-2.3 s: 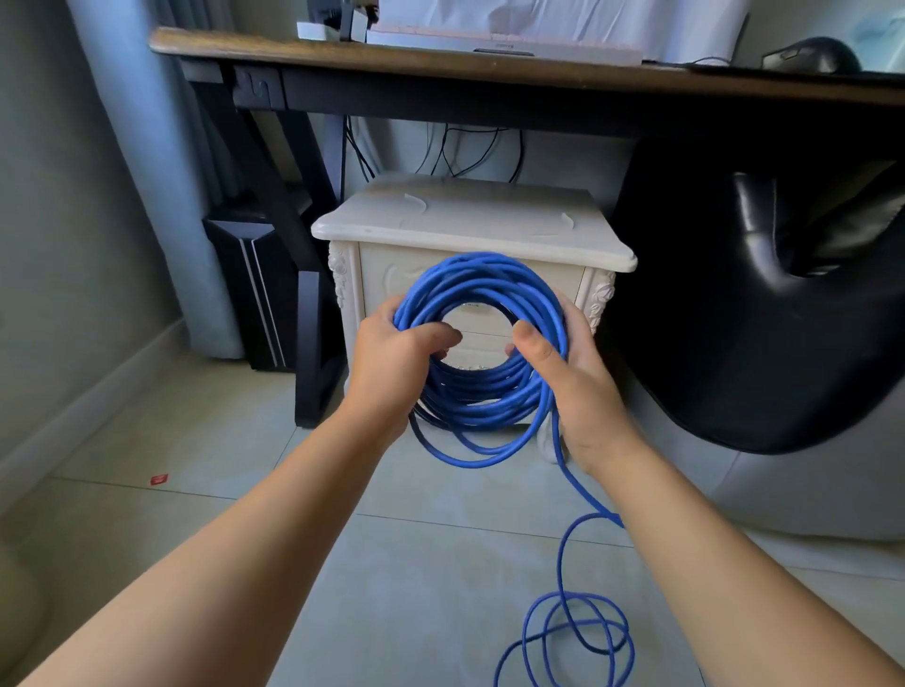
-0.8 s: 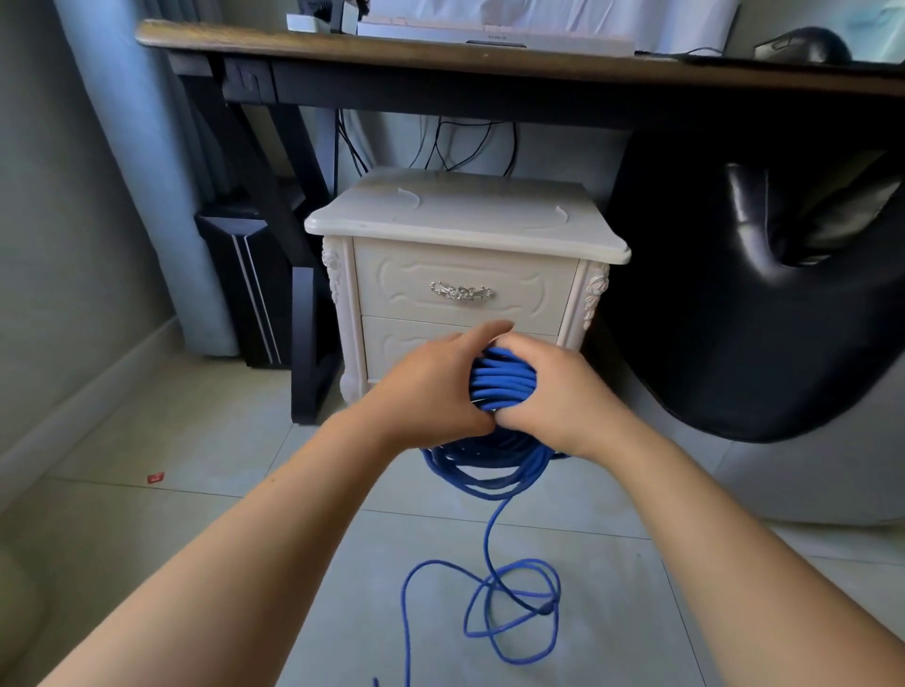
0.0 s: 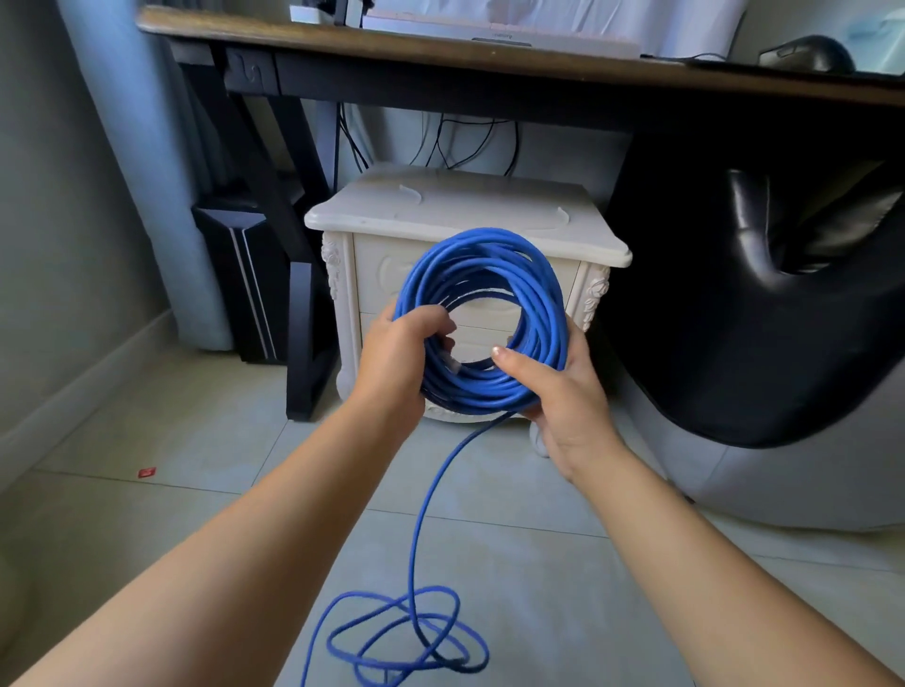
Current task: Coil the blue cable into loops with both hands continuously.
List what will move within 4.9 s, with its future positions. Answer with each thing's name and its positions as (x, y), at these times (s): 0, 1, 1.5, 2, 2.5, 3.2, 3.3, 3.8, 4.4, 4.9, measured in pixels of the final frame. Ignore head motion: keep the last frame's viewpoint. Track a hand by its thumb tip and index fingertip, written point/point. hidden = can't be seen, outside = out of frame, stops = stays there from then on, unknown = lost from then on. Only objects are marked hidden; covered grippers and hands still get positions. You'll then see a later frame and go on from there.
blue cable: (482, 323) (496, 395) (497, 380) (479, 329) (533, 352) (506, 422) (502, 414) (490, 363) (533, 347) (557, 320)
left hand: (449, 334)/(445, 320) (482, 396)/(483, 328) (459, 366)/(455, 349) (449, 340)/(439, 333) (527, 362)/(481, 299) (483, 401)/(485, 361) (479, 394)/(478, 356) (450, 354)/(444, 323) (520, 367)/(504, 343) (537, 434)/(548, 418)
right hand: (493, 355)/(525, 312) (523, 378)/(502, 318) (505, 364)/(519, 297) (504, 345)/(523, 314) (561, 359)/(574, 308) (503, 401)/(497, 323) (498, 397)/(499, 325) (510, 386)/(517, 328) (546, 360)/(554, 358) (560, 349)/(573, 348)

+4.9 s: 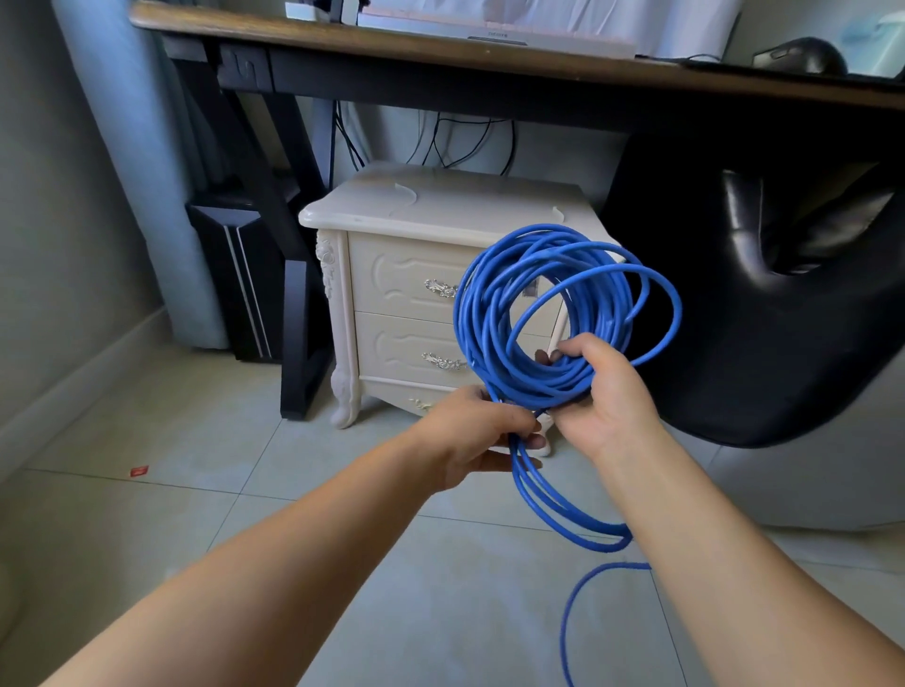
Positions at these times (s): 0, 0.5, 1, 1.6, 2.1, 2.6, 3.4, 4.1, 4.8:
blue cable: (549, 319) (586, 316) (576, 344) (529, 429) (510, 423) (495, 418) (415, 344) (452, 393) (485, 343)
left hand: (529, 432)/(539, 417) (470, 412)/(492, 391) (439, 362)/(482, 342) (499, 368)/(553, 344) (534, 390)/(517, 326) (476, 399)/(469, 380) (388, 336)/(377, 319) (442, 377)/(440, 355) (457, 364)/(453, 353)
right hand: (552, 348)/(565, 347) (591, 344)/(612, 350) (589, 365)/(606, 340) (545, 414)/(547, 383) (511, 404)/(521, 371) (497, 399)/(488, 354) (567, 431)/(557, 435) (454, 405)/(477, 305) (494, 360)/(505, 341)

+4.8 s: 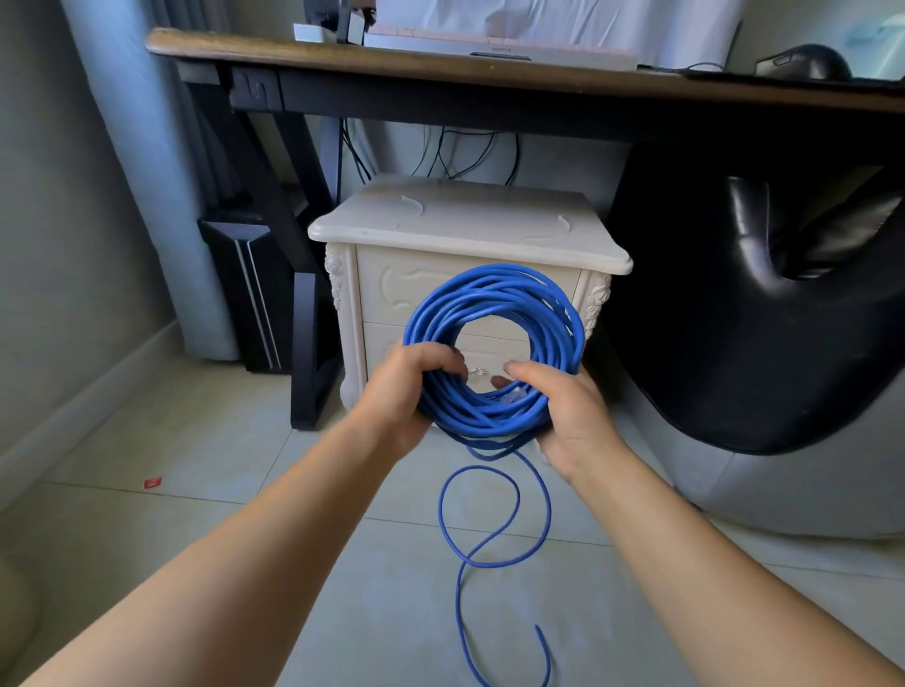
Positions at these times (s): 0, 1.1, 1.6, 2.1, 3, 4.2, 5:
blue cable: (493, 354) (493, 390) (492, 358) (511, 416) (477, 365) (514, 429) (492, 342)
left hand: (466, 375)/(462, 365) (456, 367)/(457, 346) (461, 362)/(456, 341) (501, 412)/(510, 314) (444, 359)/(437, 344) (486, 404)/(489, 373) (455, 351)/(446, 345)
right hand: (503, 370)/(514, 351) (500, 371)/(518, 316) (514, 377)/(517, 362) (517, 408)/(519, 374) (497, 392)/(515, 334) (514, 409)/(506, 349) (531, 339)/(531, 320)

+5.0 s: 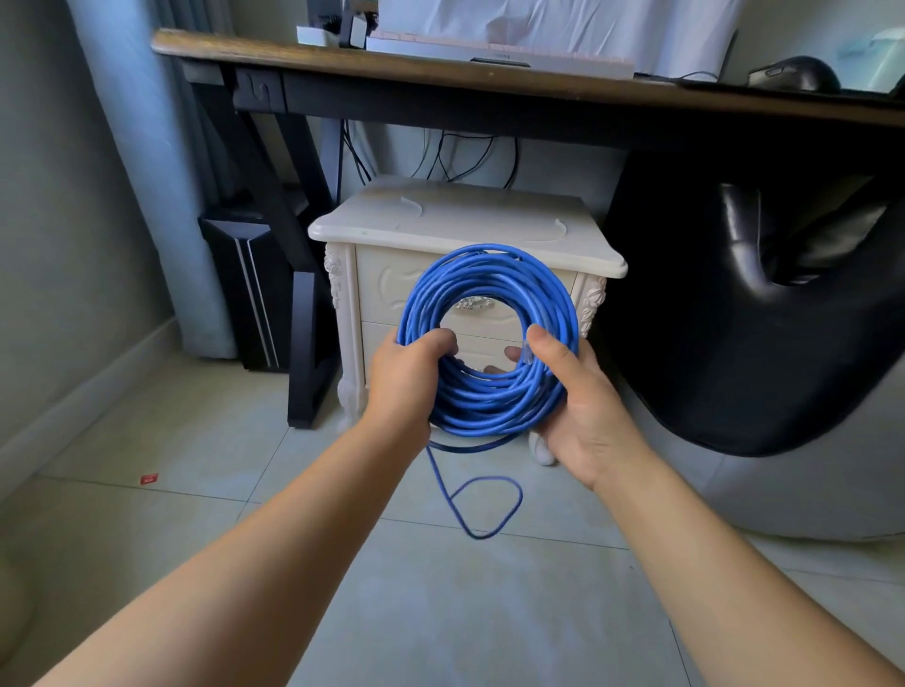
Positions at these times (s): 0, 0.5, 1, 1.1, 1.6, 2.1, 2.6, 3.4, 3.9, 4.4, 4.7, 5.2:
blue cable: (488, 341) (523, 376) (510, 426) (508, 408) (481, 332) (515, 357) (498, 431) (494, 371) (511, 364) (502, 413) (496, 413) (493, 365)
left hand: (451, 349)/(443, 343) (507, 368)/(480, 303) (476, 392)/(474, 371) (469, 376)/(463, 358) (441, 338)/(441, 338) (495, 363)/(473, 305) (488, 417)/(492, 372) (458, 356)/(451, 338) (490, 363)/(475, 336) (513, 408)/(502, 333) (480, 400)/(482, 365) (461, 364)/(448, 347)
right hand: (525, 338)/(526, 320) (547, 379)/(555, 323) (498, 384)/(526, 295) (513, 360)/(529, 303) (485, 366)/(500, 347) (543, 389)/(548, 355) (516, 425)/(498, 377) (515, 396)/(523, 344) (529, 393)/(542, 365) (533, 399)/(527, 354) (523, 393)/(513, 344) (511, 362)/(533, 321)

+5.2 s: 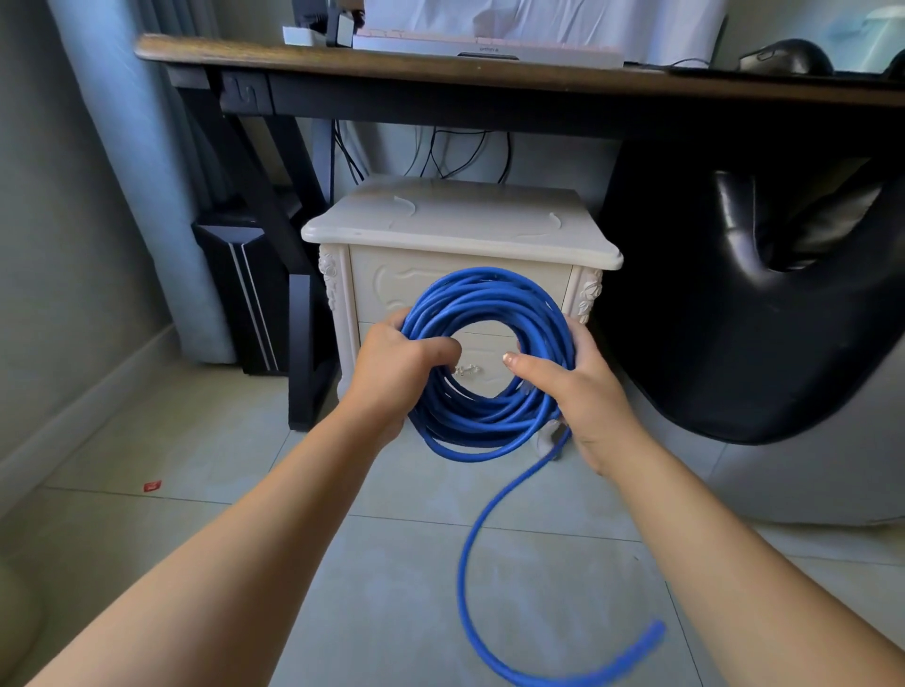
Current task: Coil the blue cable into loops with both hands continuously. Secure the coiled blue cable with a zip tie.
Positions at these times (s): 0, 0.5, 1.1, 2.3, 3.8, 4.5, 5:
blue cable: (488, 361) (512, 379) (544, 355) (479, 386) (447, 335) (442, 348) (472, 369)
white zip tie: (556, 221) (556, 221) (556, 221) (556, 221) (519, 230) (478, 307) (459, 333)
left hand: (456, 362)/(442, 345) (505, 373)/(482, 367) (472, 420)/(497, 346) (446, 374)/(442, 357) (424, 330)/(417, 331) (419, 343)/(412, 341) (458, 364)/(450, 351)
right hand: (505, 358)/(527, 316) (537, 380)/(544, 362) (567, 372)/(574, 368) (499, 366)/(512, 352) (530, 231)/(520, 238) (501, 250)/(479, 261) (480, 317)/(462, 334)

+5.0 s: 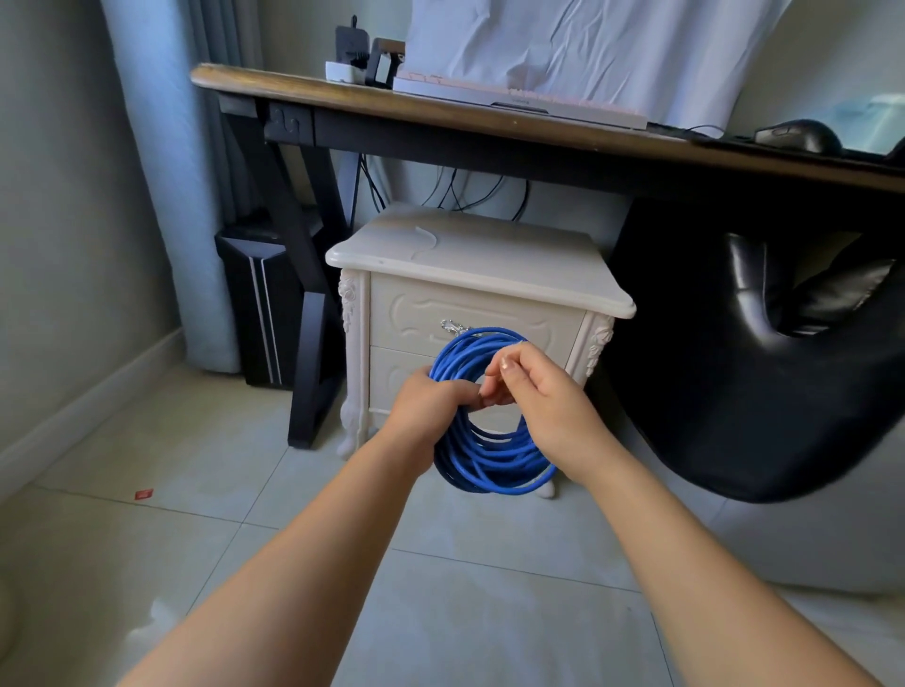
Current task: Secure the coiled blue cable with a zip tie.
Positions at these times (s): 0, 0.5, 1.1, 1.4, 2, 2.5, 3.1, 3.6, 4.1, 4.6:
blue cable: (491, 411) (489, 422) (499, 437) (505, 441) (505, 442) (504, 441) (506, 442) (500, 440) (490, 416) (468, 365)
white zip tie: (488, 380) (493, 370) (500, 364) (509, 367) (516, 370) (514, 367) (517, 368) (513, 367) (476, 352) (404, 322)
left hand: (478, 405)/(470, 391) (476, 406)/(471, 342) (513, 413)/(494, 339) (522, 416)/(506, 341) (522, 412)/(519, 332) (519, 410)/(508, 340) (522, 410)/(516, 341) (525, 405)/(520, 341) (490, 377)/(476, 325) (443, 333)/(434, 316)
right hand: (505, 362)/(487, 379) (496, 356)/(490, 354) (496, 358)/(489, 361) (503, 365)/(496, 368) (511, 367)/(501, 364) (510, 364)/(500, 366) (510, 362)/(502, 365) (501, 342)/(492, 334) (489, 350)/(522, 309) (480, 365)/(485, 361)

